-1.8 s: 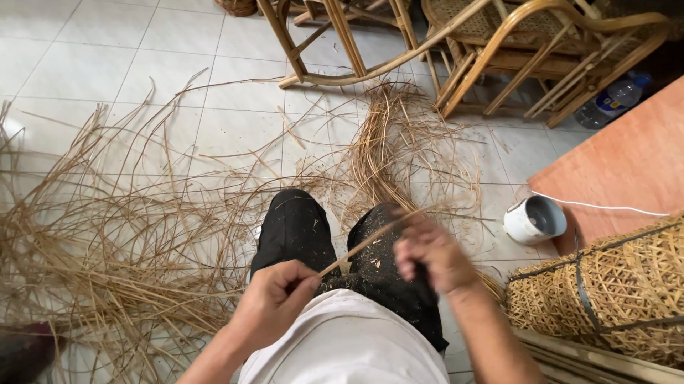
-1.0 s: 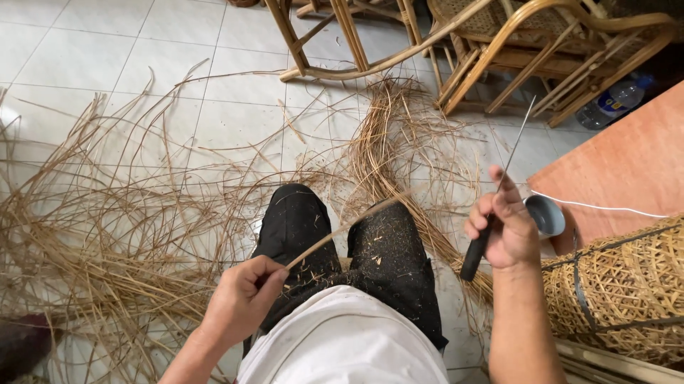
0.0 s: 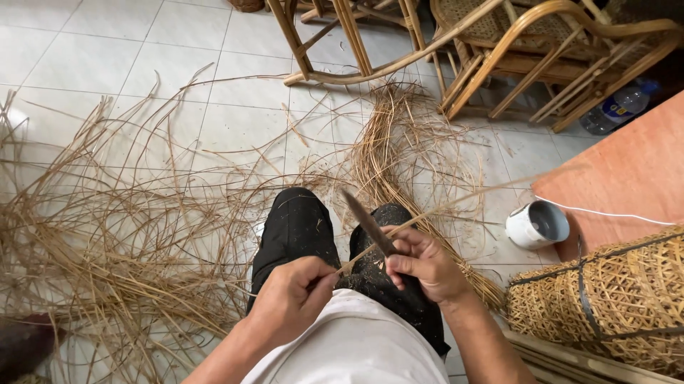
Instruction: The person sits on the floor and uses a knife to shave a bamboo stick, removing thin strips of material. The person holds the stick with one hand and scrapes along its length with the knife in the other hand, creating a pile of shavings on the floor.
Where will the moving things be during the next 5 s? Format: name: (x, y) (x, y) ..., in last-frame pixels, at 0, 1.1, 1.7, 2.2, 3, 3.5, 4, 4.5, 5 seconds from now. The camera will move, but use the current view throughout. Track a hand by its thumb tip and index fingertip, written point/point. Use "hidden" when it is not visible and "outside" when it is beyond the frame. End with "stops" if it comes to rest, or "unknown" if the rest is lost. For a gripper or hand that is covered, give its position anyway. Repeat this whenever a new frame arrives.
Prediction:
black-handled knife: (385, 243) (445, 240) (395, 270) (363, 265) (402, 263) (553, 213) (357, 257) (491, 226) (395, 243)
long thin bamboo strip: (374, 246) (376, 245) (378, 255) (384, 242) (381, 246) (307, 224) (397, 249) (349, 222) (379, 249)
left hand: (333, 276)/(326, 290) (279, 301)/(280, 309) (349, 270)/(352, 266) (344, 267)/(344, 266) (325, 275)/(323, 279) (265, 262)/(265, 272) (335, 269)/(337, 269) (292, 264)/(291, 274) (336, 281)/(338, 270)
right hand: (389, 263)/(378, 235) (437, 235)/(427, 213) (392, 270)/(380, 240) (373, 280)/(355, 250) (400, 268)/(378, 236) (559, 218)/(544, 206) (365, 275)/(348, 248) (494, 229)/(474, 200) (401, 231)/(379, 236)

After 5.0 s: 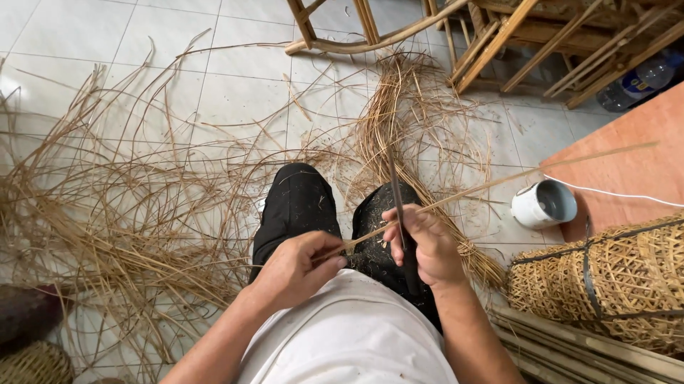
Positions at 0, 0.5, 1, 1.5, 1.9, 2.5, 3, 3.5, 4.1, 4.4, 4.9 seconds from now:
black-handled knife: (402, 222) (374, 232) (442, 214) (411, 237) (414, 235) (412, 233) (364, 242) (381, 229) (435, 208) (388, 257) (461, 202)
long thin bamboo strip: (385, 228) (417, 230) (398, 228) (370, 220) (369, 234) (368, 228) (386, 222) (364, 238) (383, 224) (379, 228) (347, 215)
left hand: (340, 260)/(342, 248) (341, 205)/(346, 209) (320, 260)/(324, 238) (336, 253)/(346, 252) (327, 260)/(334, 264) (329, 258)/(334, 266) (342, 260)/(349, 264) (319, 240)/(323, 245) (314, 267)/(321, 249) (339, 250)/(347, 252) (289, 260)/(299, 263)
right hand: (408, 210)/(386, 215) (385, 229)/(368, 240) (443, 206)/(418, 206) (410, 223)/(386, 197) (404, 234)/(386, 205) (400, 234)/(382, 206) (369, 258)/(352, 234) (383, 238)/(374, 229) (435, 203)/(421, 197) (381, 249)/(361, 231) (462, 193)/(441, 171)

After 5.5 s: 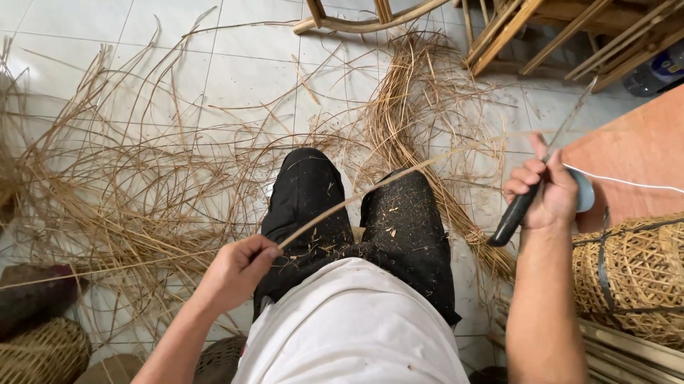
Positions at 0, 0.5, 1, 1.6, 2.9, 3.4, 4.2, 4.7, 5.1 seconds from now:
black-handled knife: (543, 165) (411, 228) (410, 236) (454, 209) (479, 190) (374, 233) (396, 251) (374, 244) (427, 210)
long thin bamboo strip: (353, 199) (374, 210) (373, 214) (372, 218) (357, 224) (363, 230) (356, 227) (361, 216) (357, 210)
left hand: (274, 252)/(278, 262) (331, 237)/(335, 236) (328, 248)/(333, 249) (302, 261)/(310, 264) (302, 254)/(302, 257) (332, 253)/(331, 258) (332, 243)/(337, 249) (332, 240)/(335, 245) (311, 249)/(319, 256)
right hand: (558, 149)/(531, 134) (402, 222)/(384, 195) (397, 229)/(380, 199) (443, 200)/(422, 174) (489, 157)/(484, 150) (383, 247)/(362, 224) (392, 251)/(367, 224) (372, 240)/(350, 220) (422, 192)/(407, 206)

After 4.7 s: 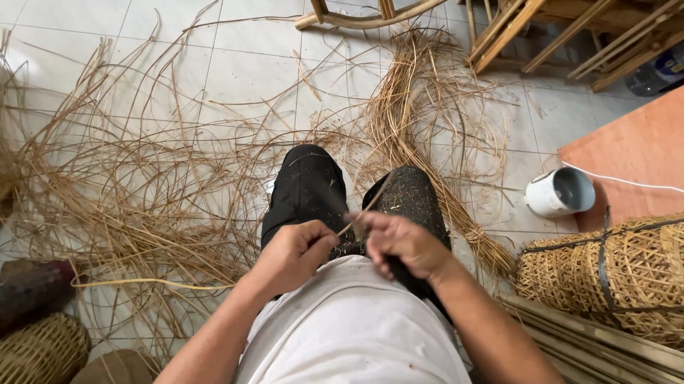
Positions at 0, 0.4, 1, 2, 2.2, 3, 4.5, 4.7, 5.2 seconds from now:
black-handled knife: (374, 243) (428, 210) (494, 159) (373, 230) (455, 198) (426, 240) (455, 199) (509, 154) (420, 219)
long thin bamboo strip: (361, 215) (357, 210) (371, 212) (376, 210) (376, 207) (330, 210) (375, 214) (349, 207) (373, 207)
left hand: (333, 239)/(335, 244) (311, 249)/(319, 256) (300, 256)/(299, 269) (342, 238)/(344, 241) (311, 253)/(309, 261) (304, 242)/(310, 242) (294, 271)/(291, 282) (265, 262)/(264, 275) (316, 235)/(317, 233)
right hand: (373, 240)/(350, 220) (423, 192)/(407, 206) (501, 148)/(483, 135) (380, 241)/(361, 220) (452, 185)/(437, 161) (422, 225)/(387, 207) (444, 178)/(429, 169) (508, 145)/(489, 136) (412, 212)/(397, 189)

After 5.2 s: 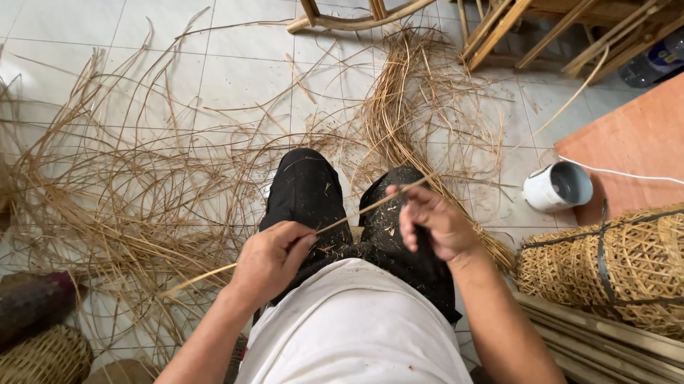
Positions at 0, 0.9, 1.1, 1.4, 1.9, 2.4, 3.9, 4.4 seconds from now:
black-handled knife: (417, 219) (357, 254) (405, 227) (469, 177) (428, 204) (451, 202) (416, 220) (463, 190)
long thin bamboo strip: (369, 208) (372, 202) (371, 211) (372, 208) (374, 208) (373, 211) (371, 203) (345, 211)
left hand: (313, 238)/(314, 235) (324, 248)/(333, 249) (314, 262)/(315, 265) (281, 260)/(281, 271) (308, 248)/(312, 248) (304, 266)/(305, 271) (310, 241)/(316, 240) (284, 256)/(286, 264)
right hand: (408, 211)/(393, 189) (360, 269)/(334, 240) (393, 218)/(371, 200) (469, 161)/(449, 146) (423, 197)/(411, 176) (450, 180)/(438, 166) (408, 212)/(385, 185) (453, 171)/(444, 149)

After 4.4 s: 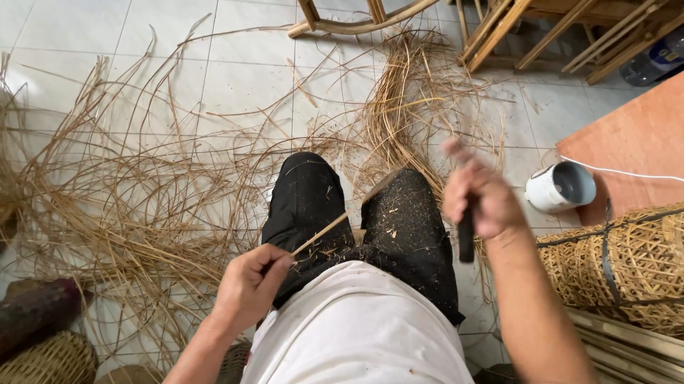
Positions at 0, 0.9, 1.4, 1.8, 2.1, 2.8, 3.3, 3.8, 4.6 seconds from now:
black-handled knife: (465, 192) (360, 251) (415, 244) (420, 209) (386, 236) (365, 236) (396, 241) (433, 192) (368, 239)
long thin bamboo strip: (347, 214) (392, 221) (360, 194) (375, 212) (385, 205) (386, 211) (363, 181) (378, 205) (378, 206)
left hand: (288, 260)/(290, 268) (331, 256)/(328, 266) (299, 255)/(301, 262) (302, 256)/(311, 259) (323, 244)/(328, 245) (326, 260)/(327, 268) (290, 249)/(294, 257) (306, 255)/(312, 257) (314, 260)/(314, 270)
right hand: (454, 173)/(445, 152) (369, 261)/(346, 242) (397, 230)/(370, 211) (418, 207)/(401, 187) (378, 226)/(354, 205) (373, 247)/(350, 226) (396, 249)/(369, 224) (433, 194)/(418, 169) (370, 251)/(345, 226)

